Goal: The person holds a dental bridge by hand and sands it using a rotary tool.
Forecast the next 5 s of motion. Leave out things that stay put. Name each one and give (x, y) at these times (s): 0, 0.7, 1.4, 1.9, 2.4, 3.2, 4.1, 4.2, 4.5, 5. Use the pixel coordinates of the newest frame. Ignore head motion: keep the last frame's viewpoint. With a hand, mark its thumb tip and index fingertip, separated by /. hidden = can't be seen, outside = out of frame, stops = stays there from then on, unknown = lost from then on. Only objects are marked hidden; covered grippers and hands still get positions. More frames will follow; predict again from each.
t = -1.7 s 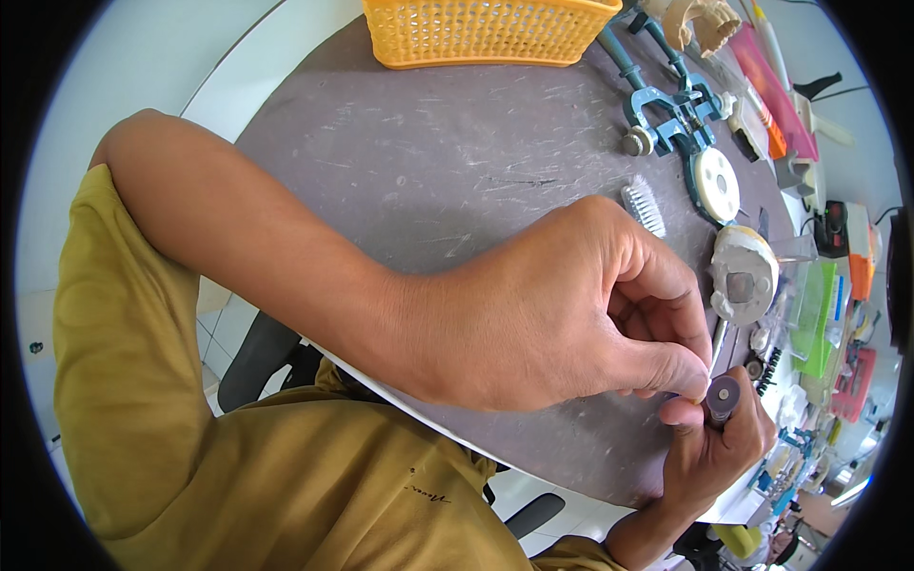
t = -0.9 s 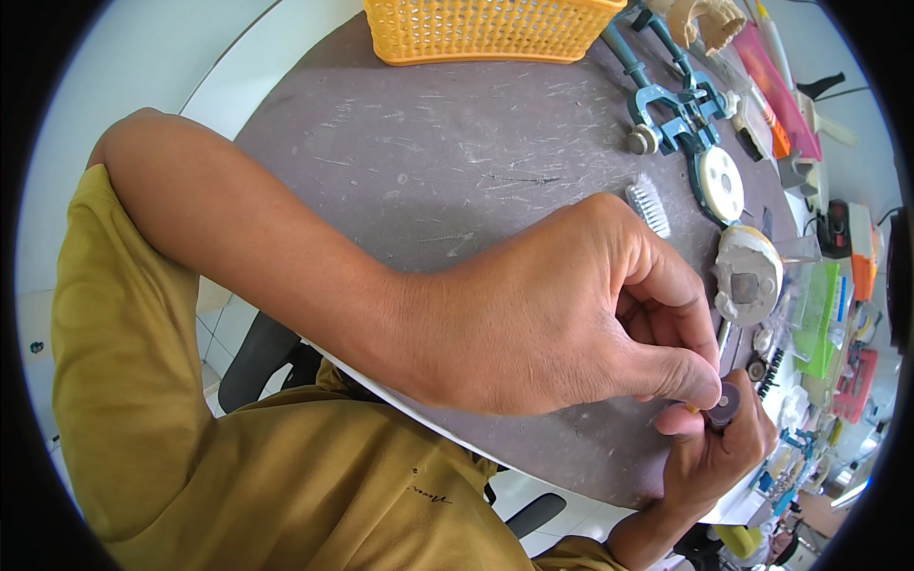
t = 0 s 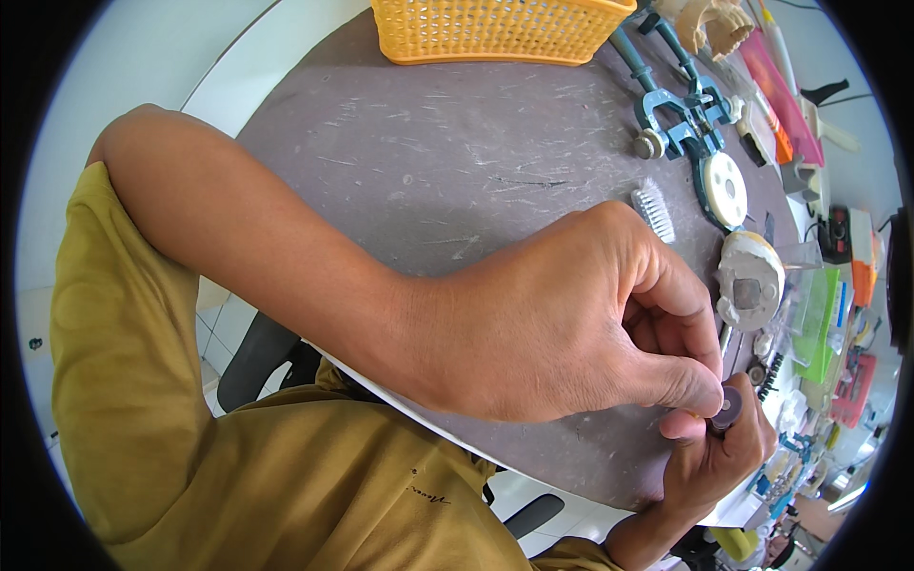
ivory dental bridge: hidden hidden hidden hidden (695, 416) (719, 381) (718, 365) (718, 366) (713, 380) (711, 381)
rotary tool with sanding disc: (725, 410) (726, 409) (727, 410) (725, 415) (722, 419) (771, 447) (754, 425) (752, 422) (724, 406) (723, 406)
left hand: (712, 395)/(688, 413) (708, 399)/(686, 412) (706, 400)/(684, 407) (706, 397)/(682, 408) (708, 389)/(684, 407) (716, 402)/(716, 375) (717, 373)/(706, 358) (715, 375)/(703, 360) (707, 398)/(697, 378) (707, 404)/(695, 382)
right hand: (661, 410)/(719, 421) (649, 411)/(712, 420) (640, 410)/(709, 419) unknown

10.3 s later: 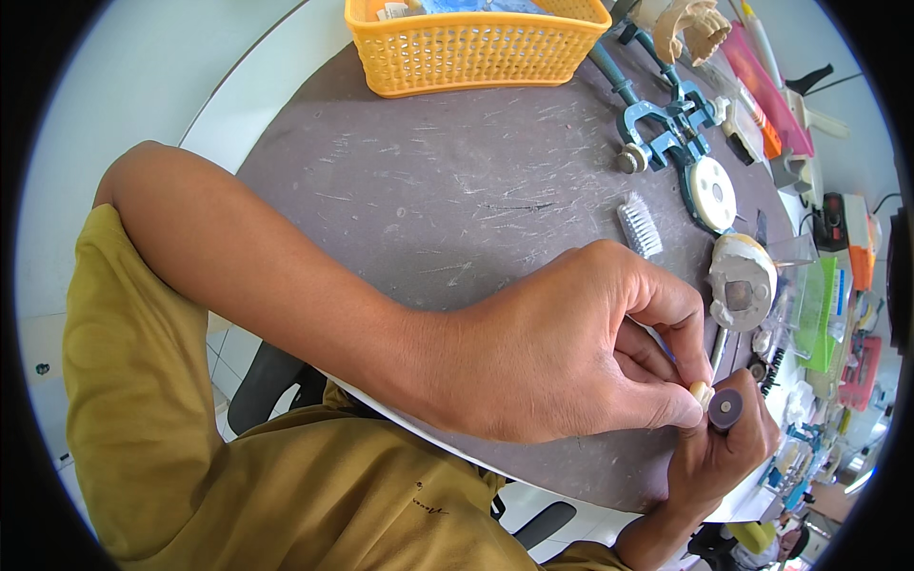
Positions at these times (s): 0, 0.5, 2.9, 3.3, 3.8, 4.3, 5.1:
rotary tool with sanding disc: (724, 410) (722, 413) (724, 413) (732, 418) (742, 423) (724, 421) (713, 411)

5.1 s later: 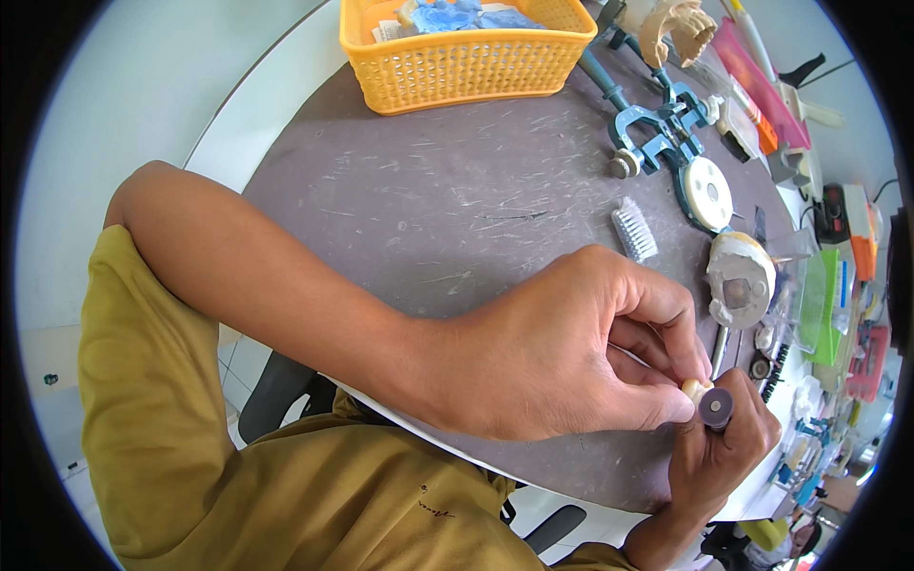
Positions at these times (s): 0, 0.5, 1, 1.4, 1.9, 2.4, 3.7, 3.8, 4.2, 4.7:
rotary tool with sanding disc: (715, 410) (719, 409) (722, 408) (718, 409) (741, 418) (752, 433) (709, 410) (712, 406) stops

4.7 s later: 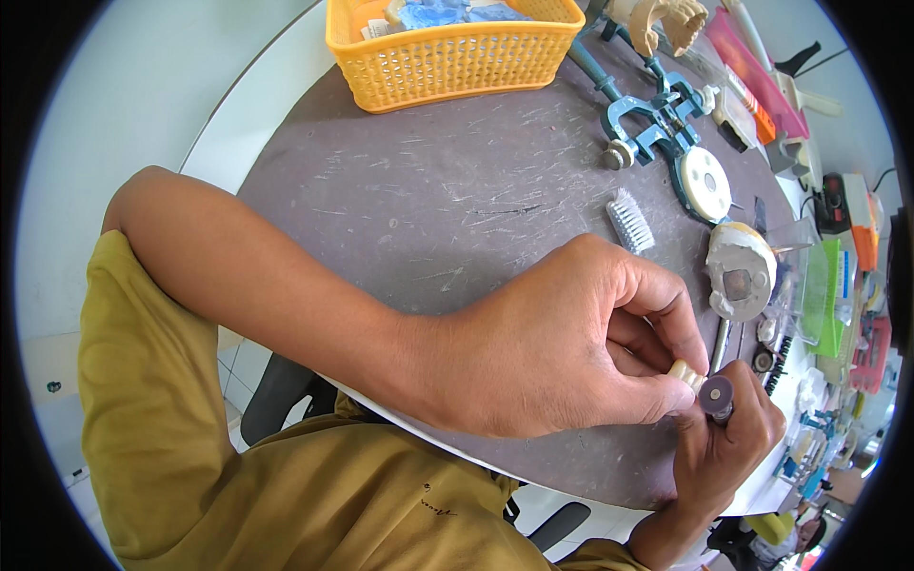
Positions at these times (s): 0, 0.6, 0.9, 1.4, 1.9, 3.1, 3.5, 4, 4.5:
rotary tool with sanding disc: (717, 398) (716, 399) (716, 399) (748, 420) (763, 425) (715, 396) (718, 395) stops
left hand: (693, 394)/(687, 377) (694, 395)/(688, 378) (693, 394)/(687, 377) (692, 378)/(690, 359) (701, 392)/(700, 372) (684, 393)/(674, 370) stops

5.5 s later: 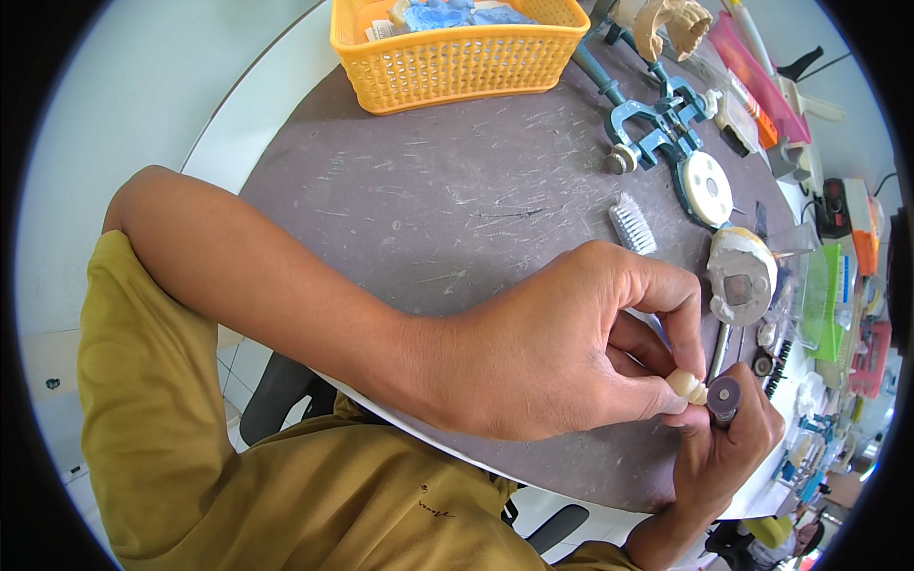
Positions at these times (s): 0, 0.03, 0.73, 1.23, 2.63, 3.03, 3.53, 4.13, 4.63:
left hand: (692, 402)/(675, 380) (692, 402)/(675, 380) (692, 404)/(677, 379) (690, 400)/(678, 382) (683, 395)/(668, 370) stops

